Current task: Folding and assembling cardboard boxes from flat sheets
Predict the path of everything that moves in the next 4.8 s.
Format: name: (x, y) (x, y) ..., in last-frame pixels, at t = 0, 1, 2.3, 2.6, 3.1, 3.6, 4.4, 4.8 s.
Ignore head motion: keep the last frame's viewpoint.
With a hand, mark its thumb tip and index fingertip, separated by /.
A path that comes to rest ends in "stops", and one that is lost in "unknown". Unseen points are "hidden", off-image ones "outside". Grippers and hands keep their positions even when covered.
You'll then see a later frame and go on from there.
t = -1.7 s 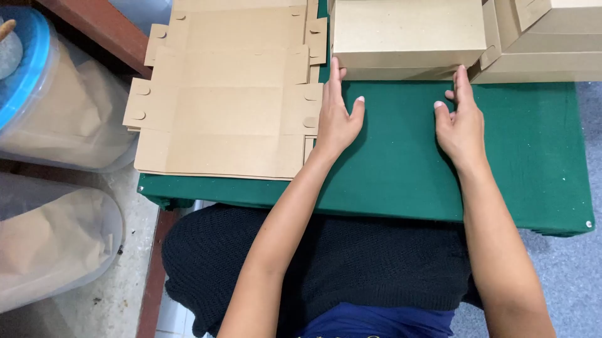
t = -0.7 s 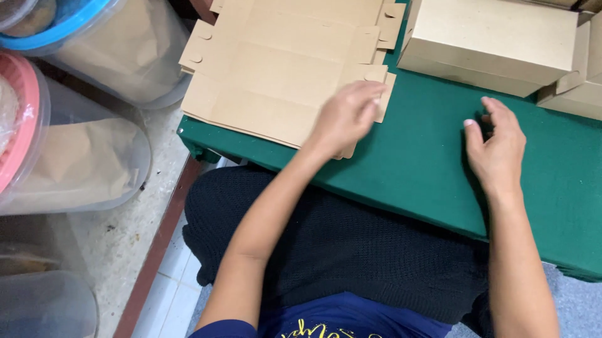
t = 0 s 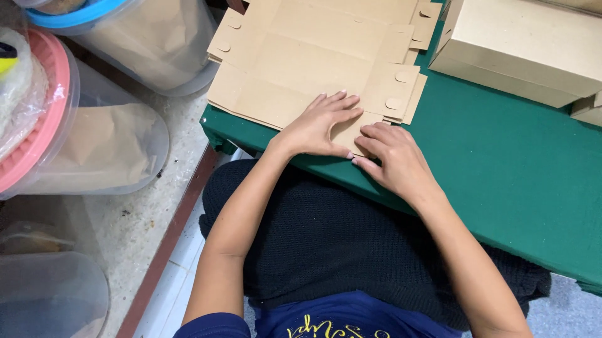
flat brown cardboard box blank: (315, 52) (311, 53) (349, 79) (351, 93) (346, 84) (348, 86) (364, 93) (382, 104)
left hand: (351, 158)/(362, 110) (330, 144)/(342, 122) (341, 161)/(340, 158) (353, 174)/(352, 170) (336, 148)/(332, 132) (336, 140)/(341, 114) (359, 146)/(363, 119) (373, 165)/(379, 128)
right hand: (353, 158)/(357, 140) (362, 125)/(366, 127) (460, 135)/(459, 123) (476, 149)/(484, 138) (456, 133)/(486, 112) (417, 141)/(422, 121) (446, 133)/(453, 114) (468, 139)/(469, 119)

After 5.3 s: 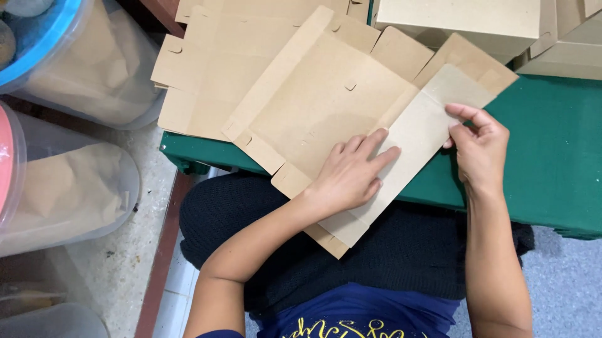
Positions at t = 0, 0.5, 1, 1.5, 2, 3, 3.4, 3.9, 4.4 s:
flat brown cardboard box blank: (357, 117) (414, 86) (403, 81) (408, 84) (426, 71) (420, 72) stops
left hand: (374, 179)/(395, 148) (377, 162)/(402, 131) (381, 169)/(397, 140) (383, 182)/(403, 148) (378, 153)/(404, 143) (395, 146)/(381, 114) (395, 144)/(381, 114) (394, 143)/(381, 112) (396, 141)/(373, 108)
right hand: (455, 129)/(449, 109) (489, 131)/(499, 114) (458, 160)/(478, 135) (415, 162)/(422, 138) (403, 155)/(406, 135) (403, 143)/(412, 119) (403, 142)/(412, 119) (401, 141)/(408, 118) (434, 151)/(453, 127)

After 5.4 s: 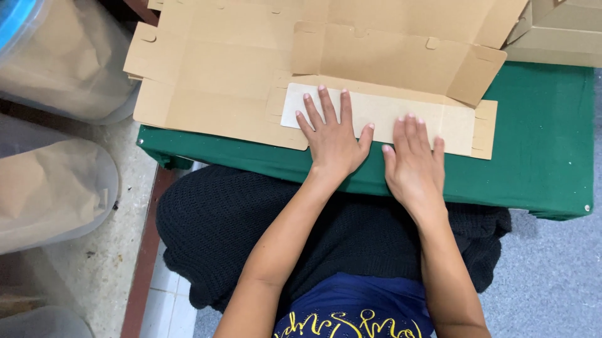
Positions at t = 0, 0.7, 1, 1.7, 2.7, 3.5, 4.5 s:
left hand: (370, 125)/(344, 94) (381, 128)/(385, 103) (381, 128)/(386, 102) (382, 133)/(384, 103) (327, 122)/(308, 91) (377, 136)/(342, 96) (380, 135)/(363, 99)
right hand: (386, 146)/(398, 120) (420, 122)/(431, 101) (420, 119)/(429, 100) (417, 123)/(439, 99) (391, 126)/(414, 101) (382, 131)/(411, 101) (399, 137)/(403, 110)

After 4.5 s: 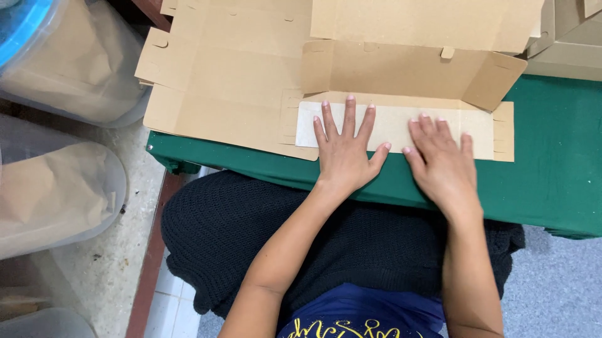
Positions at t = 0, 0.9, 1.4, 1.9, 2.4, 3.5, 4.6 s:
flat brown cardboard box blank: (410, 68) (416, 68) (408, 77) (408, 77) (416, 76) (404, 101) (403, 117)
left hand: (387, 146)/(371, 109) (387, 151)/(378, 115) (376, 160)/(369, 125) (382, 150)/(365, 132) (391, 109)/(364, 117) (382, 123)/(378, 97) (387, 146)/(393, 116)
right hand: (406, 149)/(411, 122) (406, 153)/(421, 122) (408, 168)/(422, 135) (413, 169)/(423, 138) (444, 132)/(445, 127) (426, 128)/(436, 103) (404, 141)/(407, 123)

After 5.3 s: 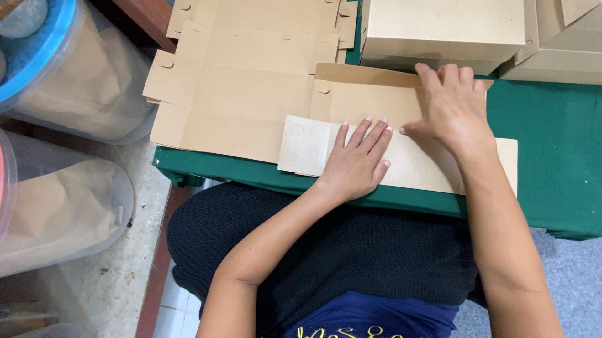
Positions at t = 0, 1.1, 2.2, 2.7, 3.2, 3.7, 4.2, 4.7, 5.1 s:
left hand: (385, 162)/(386, 128) (388, 121)/(378, 95) (386, 119)/(379, 91) (385, 121)/(363, 87) (385, 122)/(377, 90) (385, 120)/(355, 87) (384, 120)/(388, 98) (383, 120)/(361, 86) (383, 120)/(373, 88)
right hand: (404, 132)/(424, 64) (400, 118)/(405, 96) (401, 113)/(406, 93) (429, 112)/(448, 97) (399, 115)/(399, 97) (447, 116)/(461, 102) (394, 114)/(396, 95) (451, 115)/(460, 102) (418, 111)/(434, 95)

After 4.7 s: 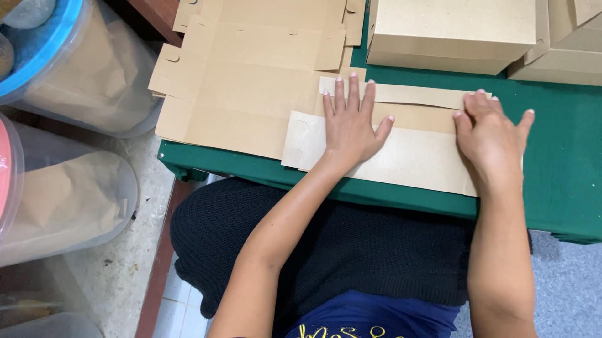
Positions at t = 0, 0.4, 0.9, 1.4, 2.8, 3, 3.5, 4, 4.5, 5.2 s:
flat brown cardboard box blank: (404, 136) (402, 136) (401, 136) (403, 137) (437, 103) (432, 110) (413, 129) (408, 132) stops
left hand: (389, 117)/(368, 82) (389, 117)/(380, 85) (389, 117)/(389, 93) (388, 108)/(388, 83) (396, 29)/(419, 11) (404, 42)/(409, 32) (387, 139)/(404, 110) (388, 161)/(395, 125) (402, 123)/(407, 97) (383, 106)/(377, 78)
right hand: (459, 113)/(468, 100) (425, 108)/(442, 93) (396, 137)/(400, 117) (393, 155)/(403, 128) (417, 160)/(414, 154) (413, 158)/(407, 148) (383, 176)/(398, 152) (416, 145)/(421, 130) (412, 125)/(421, 102) (417, 111)/(437, 84)

